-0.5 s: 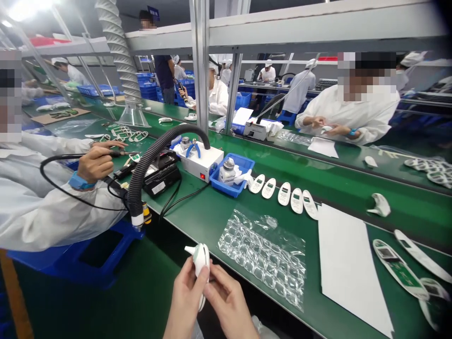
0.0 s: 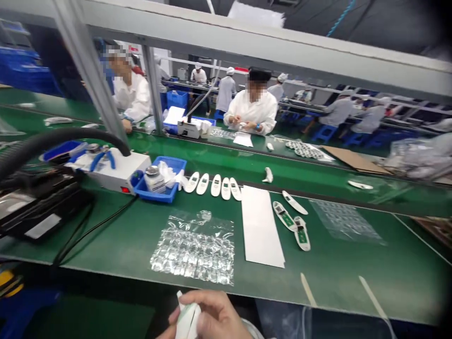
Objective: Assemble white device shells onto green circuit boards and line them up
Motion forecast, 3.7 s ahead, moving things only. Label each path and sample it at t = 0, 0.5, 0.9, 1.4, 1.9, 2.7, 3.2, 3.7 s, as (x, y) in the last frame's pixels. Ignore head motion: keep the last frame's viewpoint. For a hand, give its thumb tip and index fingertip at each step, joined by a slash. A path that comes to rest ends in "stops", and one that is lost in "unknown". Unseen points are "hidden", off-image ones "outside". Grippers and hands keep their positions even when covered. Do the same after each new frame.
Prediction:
white device body with green circuit board: (185, 322) (233, 270) (251, 250) (251, 255) (243, 265) (249, 262) (269, 160) (269, 160)
white front shell with buttons: (194, 323) (239, 273) (256, 254) (253, 256) (245, 265) (250, 262) (271, 160) (271, 160)
right hand: (198, 315)/(181, 299) (259, 240)/(253, 239) (260, 234)/(259, 236) (254, 245)/(256, 252) (242, 247)/(243, 253) (243, 242)/(238, 242) (274, 172)/(273, 172) (278, 220)/(275, 205)

